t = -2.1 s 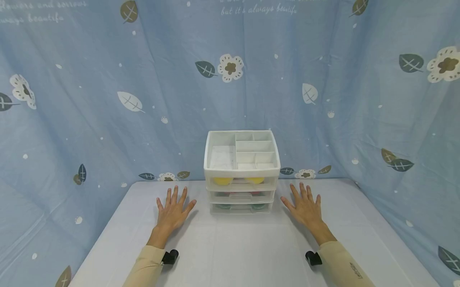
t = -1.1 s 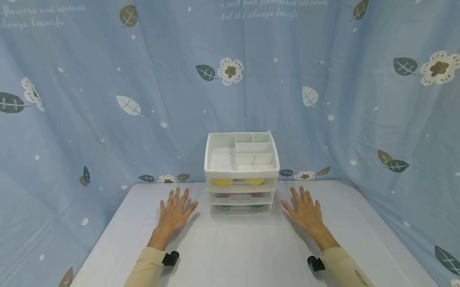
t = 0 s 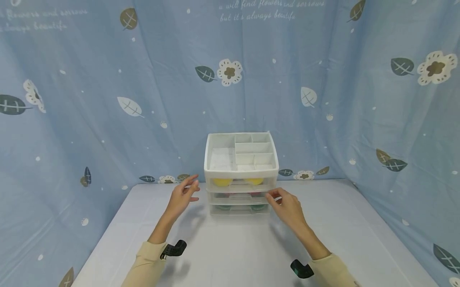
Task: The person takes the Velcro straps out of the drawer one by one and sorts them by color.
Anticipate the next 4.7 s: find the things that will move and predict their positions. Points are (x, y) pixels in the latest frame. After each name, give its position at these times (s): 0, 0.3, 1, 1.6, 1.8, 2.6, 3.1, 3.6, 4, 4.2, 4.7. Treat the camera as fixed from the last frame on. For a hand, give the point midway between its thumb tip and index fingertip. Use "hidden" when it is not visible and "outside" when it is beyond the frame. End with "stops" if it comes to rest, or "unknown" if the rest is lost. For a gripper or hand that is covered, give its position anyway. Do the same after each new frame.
clear plastic drawer: (241, 184) (241, 184) (241, 184) (241, 184) (241, 185) (241, 190) (241, 198) stops
left hand: (196, 180) (196, 175) (201, 159) stops
right hand: (266, 196) (258, 198) (243, 192) (241, 187) (241, 187) (242, 197) (243, 206) (243, 210) (243, 210) (243, 211) (232, 221)

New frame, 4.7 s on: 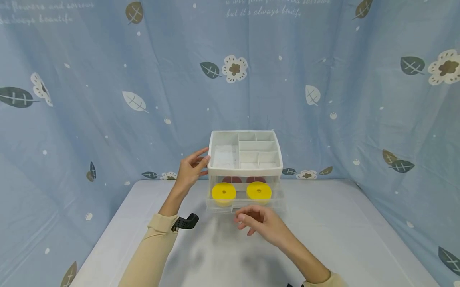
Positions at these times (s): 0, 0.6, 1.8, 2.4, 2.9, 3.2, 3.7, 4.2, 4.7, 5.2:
yellow Velcro strap roll: (259, 191) (254, 190) (257, 191) (257, 192) (259, 190) (262, 188) (283, 183) (299, 187) (295, 195) (291, 195)
right hand: (235, 217) (246, 192) (250, 195) (250, 196) (252, 192) (254, 189) (276, 181) (292, 186) (290, 193) (287, 195)

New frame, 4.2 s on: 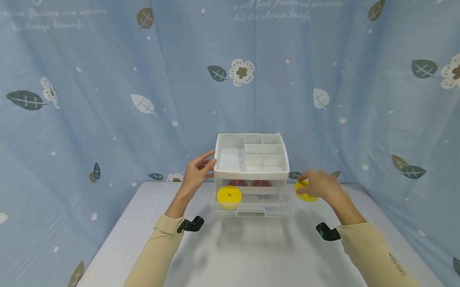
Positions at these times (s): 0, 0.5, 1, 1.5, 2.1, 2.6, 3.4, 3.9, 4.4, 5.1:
yellow Velcro strap roll: (306, 191) (301, 198) (297, 199) stops
right hand: (298, 189) (296, 197) (293, 199) (292, 200) (293, 201) (296, 202) (290, 185) (262, 186) (231, 196) (219, 199)

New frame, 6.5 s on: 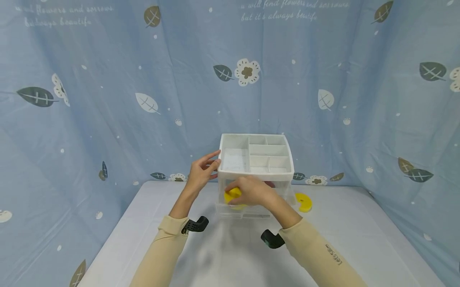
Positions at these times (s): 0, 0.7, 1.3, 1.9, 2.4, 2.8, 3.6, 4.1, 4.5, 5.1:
yellow Velcro strap roll: (234, 196) (256, 194) (296, 188) (319, 193) (322, 197) (322, 201) stops
right hand: (225, 200) (247, 197) (288, 189) (309, 193) (317, 196) (319, 200) (316, 203) (316, 204) (317, 204) (306, 207)

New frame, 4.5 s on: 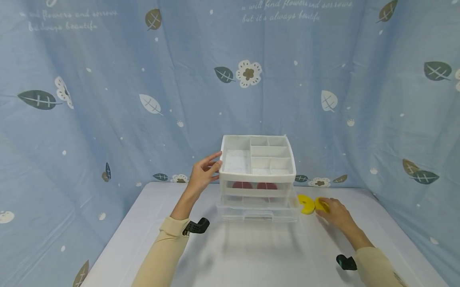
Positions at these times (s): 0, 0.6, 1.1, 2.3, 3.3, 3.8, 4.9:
clear plastic drawer: (258, 205) (258, 205) (258, 205) (258, 205) (257, 196) (256, 188) (256, 187)
right hand: (320, 208) (308, 211) (280, 231) (253, 217) (251, 204) (251, 193) (249, 194)

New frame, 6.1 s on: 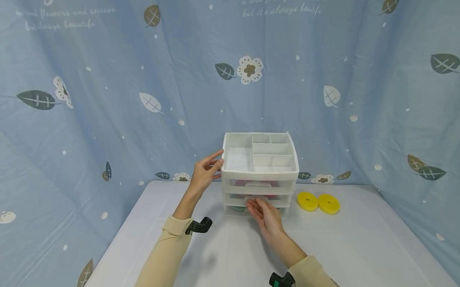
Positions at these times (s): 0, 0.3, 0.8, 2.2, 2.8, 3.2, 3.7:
clear plastic drawer: (257, 198) (258, 201) (259, 209) (258, 217) stops
right hand: (255, 200) (254, 204) (255, 219) (254, 232) (247, 233) (255, 215) (260, 213)

